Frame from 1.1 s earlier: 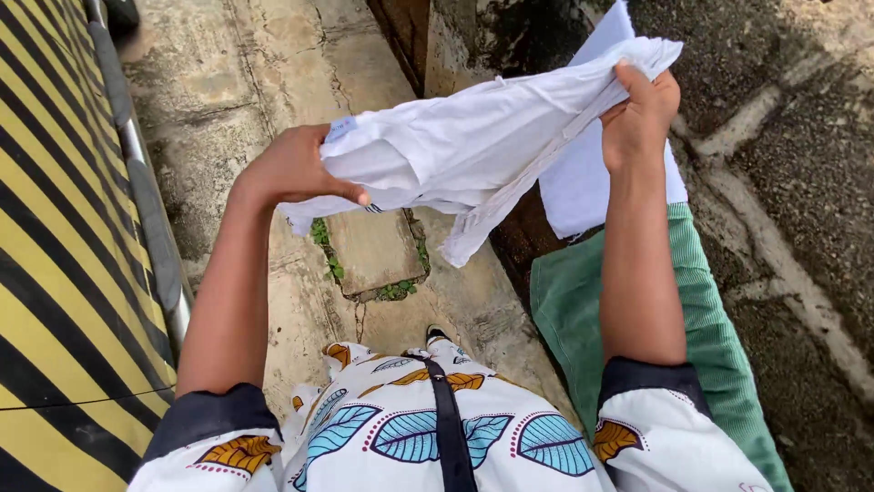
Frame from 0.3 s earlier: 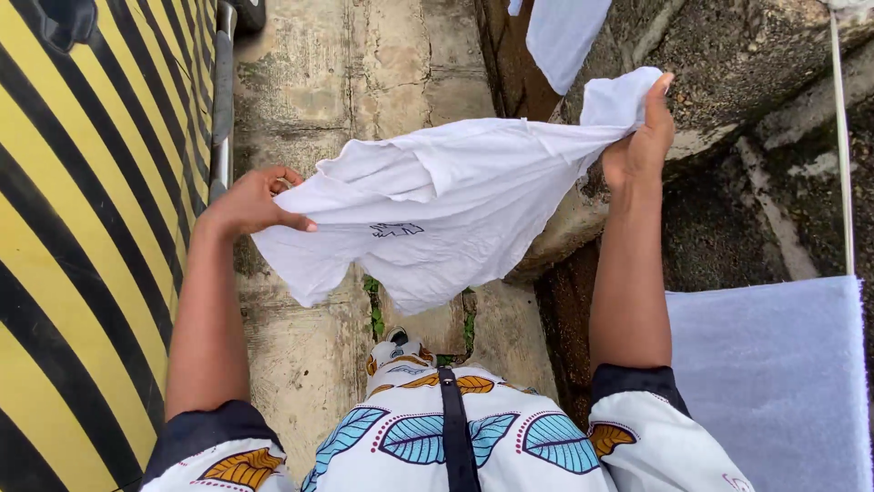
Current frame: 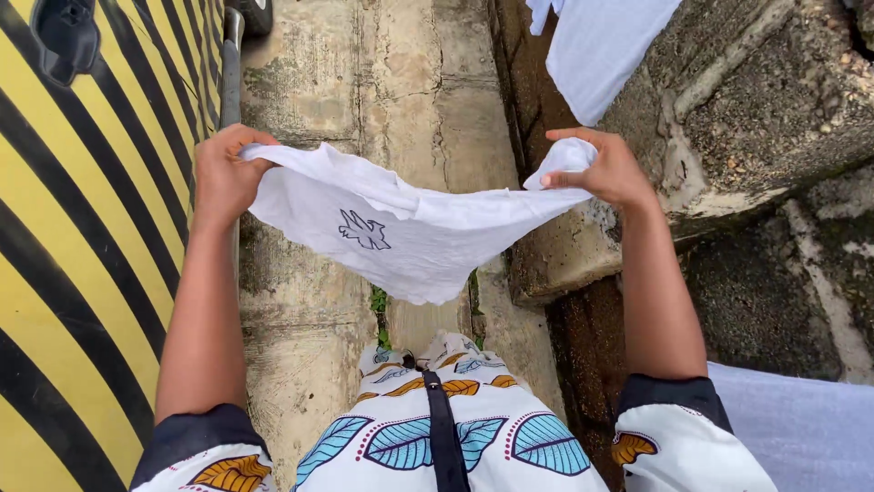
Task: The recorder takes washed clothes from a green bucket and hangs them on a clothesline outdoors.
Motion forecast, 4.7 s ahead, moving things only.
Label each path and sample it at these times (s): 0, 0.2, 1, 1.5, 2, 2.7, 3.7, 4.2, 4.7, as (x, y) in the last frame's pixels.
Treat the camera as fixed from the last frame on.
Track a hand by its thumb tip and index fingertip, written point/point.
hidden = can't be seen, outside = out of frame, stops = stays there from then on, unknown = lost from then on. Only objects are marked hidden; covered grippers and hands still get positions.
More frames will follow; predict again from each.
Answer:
white T-shirt with logo: (421, 230) (407, 163) outside outside outside outside outside outside outside
left hand: (278, 161)/(277, 147) (251, 66)/(251, 56) outside outside outside outside outside outside outside
right hand: (547, 173)/(565, 118) (557, 96)/(560, 92) outside outside outside outside outside outside outside

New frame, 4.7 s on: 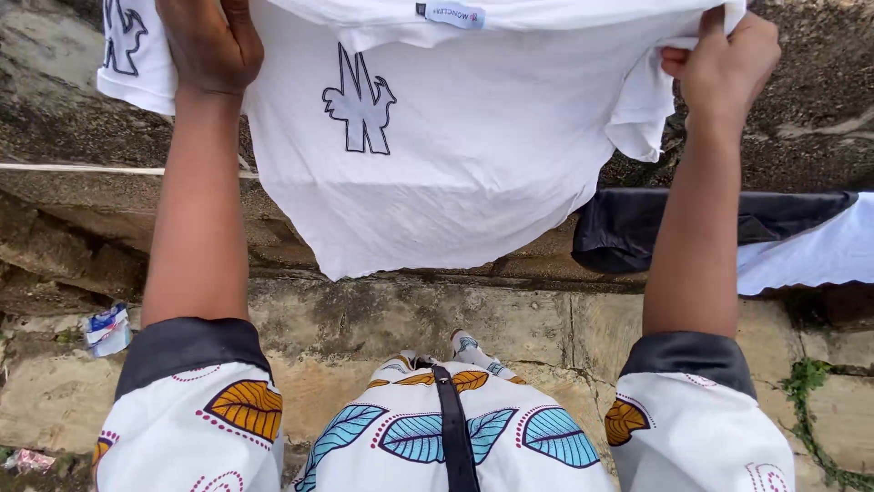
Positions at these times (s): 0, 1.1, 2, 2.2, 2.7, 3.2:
white T-shirt with logo: (444, 130) (431, 224) (412, 247) (410, 230) (405, 248) (393, 214)
left hand: (257, 3)/outside (287, 197)/(278, 203) (209, 172)/(195, 180) (226, 180)/(214, 185) (251, 202)/(242, 206) (370, 295)/(335, 304)
right hand: (715, 11)/(694, 21) (562, 206)/(567, 216) (601, 203)/(608, 204) (589, 195)/(601, 197) (586, 206)/(592, 216) (556, 303)/(557, 303)

